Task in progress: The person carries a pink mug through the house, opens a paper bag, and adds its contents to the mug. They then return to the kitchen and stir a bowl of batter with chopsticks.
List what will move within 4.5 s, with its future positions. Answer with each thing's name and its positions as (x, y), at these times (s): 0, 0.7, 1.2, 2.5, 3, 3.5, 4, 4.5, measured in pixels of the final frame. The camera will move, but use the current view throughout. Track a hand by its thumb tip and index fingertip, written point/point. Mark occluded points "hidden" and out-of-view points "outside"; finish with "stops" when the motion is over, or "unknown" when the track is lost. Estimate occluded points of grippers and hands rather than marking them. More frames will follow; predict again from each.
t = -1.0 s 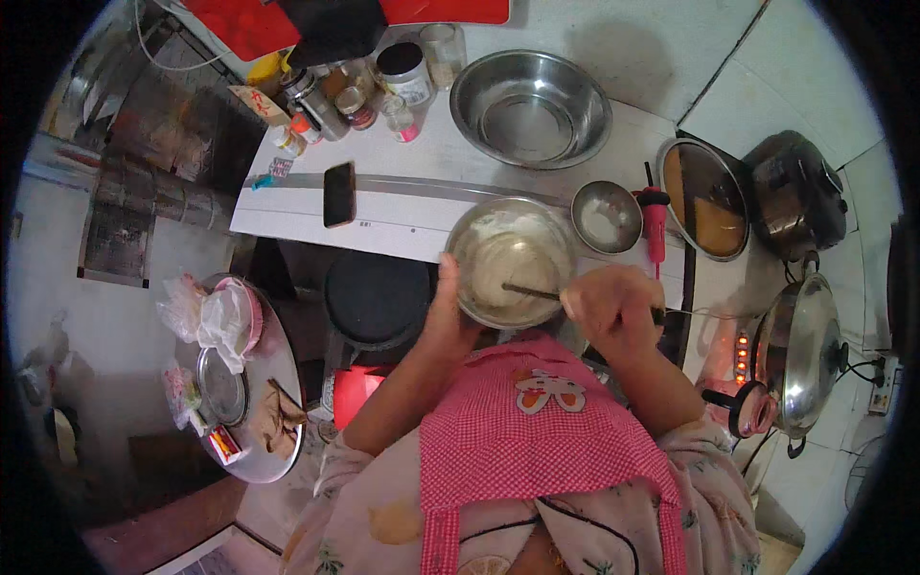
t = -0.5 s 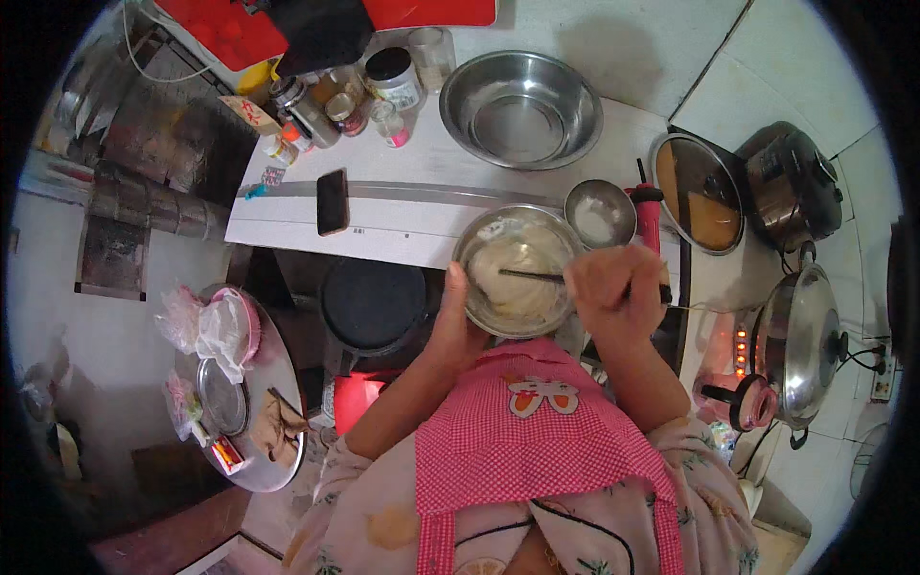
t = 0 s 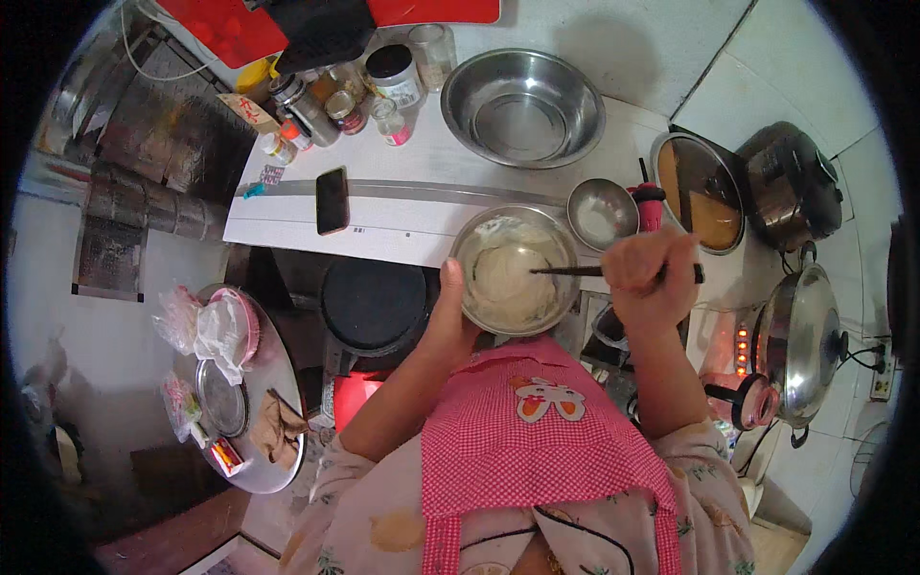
steel bowl of batter: (513, 270) (493, 270) (493, 275) (485, 245) (500, 261) (526, 281) (518, 277) (514, 270)
pair of black chopsticks: (601, 272) (566, 253) (558, 275) (607, 221) (544, 250) (564, 272) (572, 279) (591, 262)
left hand: (445, 258)/(481, 250) (431, 268)/(447, 251) (431, 270)/(470, 260) (404, 249)/(440, 222) (420, 260)/(469, 243) (444, 266)/(486, 261) (443, 255)/(489, 252) (440, 250)/(490, 244)
right hand: (690, 239)/(653, 276) (650, 208)/(640, 221) (631, 203)/(608, 245) (802, 193)/(747, 234) (621, 214)/(608, 252) (614, 264)/(608, 292) (624, 287)/(609, 319) (629, 258)/(626, 290)

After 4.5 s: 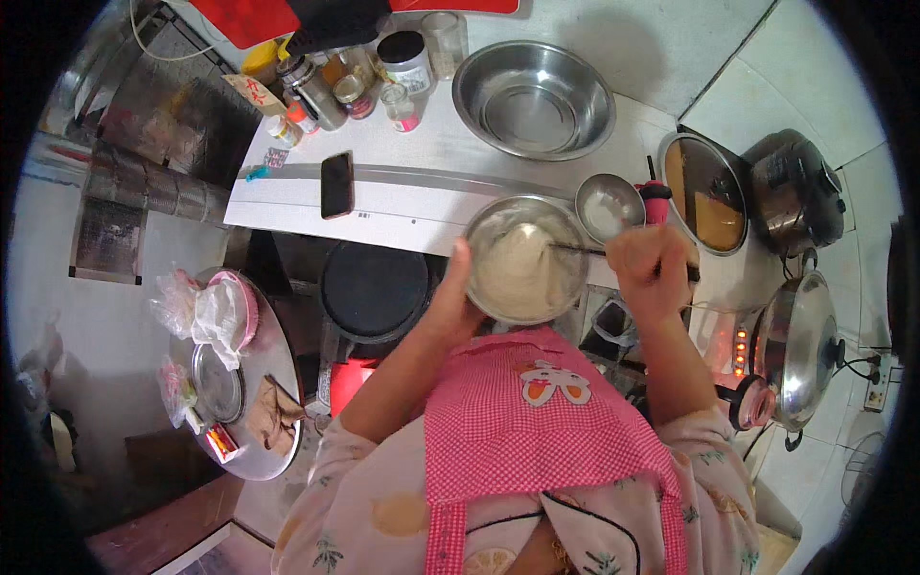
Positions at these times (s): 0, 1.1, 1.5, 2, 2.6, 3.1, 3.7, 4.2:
steel bowl of batter: (525, 260) (481, 248) (494, 254) (468, 249) (461, 250) (464, 251) (463, 259) (482, 260)
pair of black chopsticks: (607, 254) (541, 234) (543, 256) (547, 200) (533, 194) (536, 187) (537, 230) (521, 220)
left hand: (452, 236)/(501, 233) (394, 246)/(451, 220) (413, 249)/(467, 231) (397, 254)/(436, 233) (386, 253)/(422, 230) (386, 256)/(430, 231) (381, 261)/(424, 235) (398, 262)/(449, 239)
right hand: (645, 253)/(640, 285) (694, 148)/(648, 203) (625, 186)/(596, 234) (606, 113)/(590, 151) (611, 110)/(590, 153) (627, 95)/(603, 141) (572, 97)/(572, 159) (609, 137)/(577, 186)

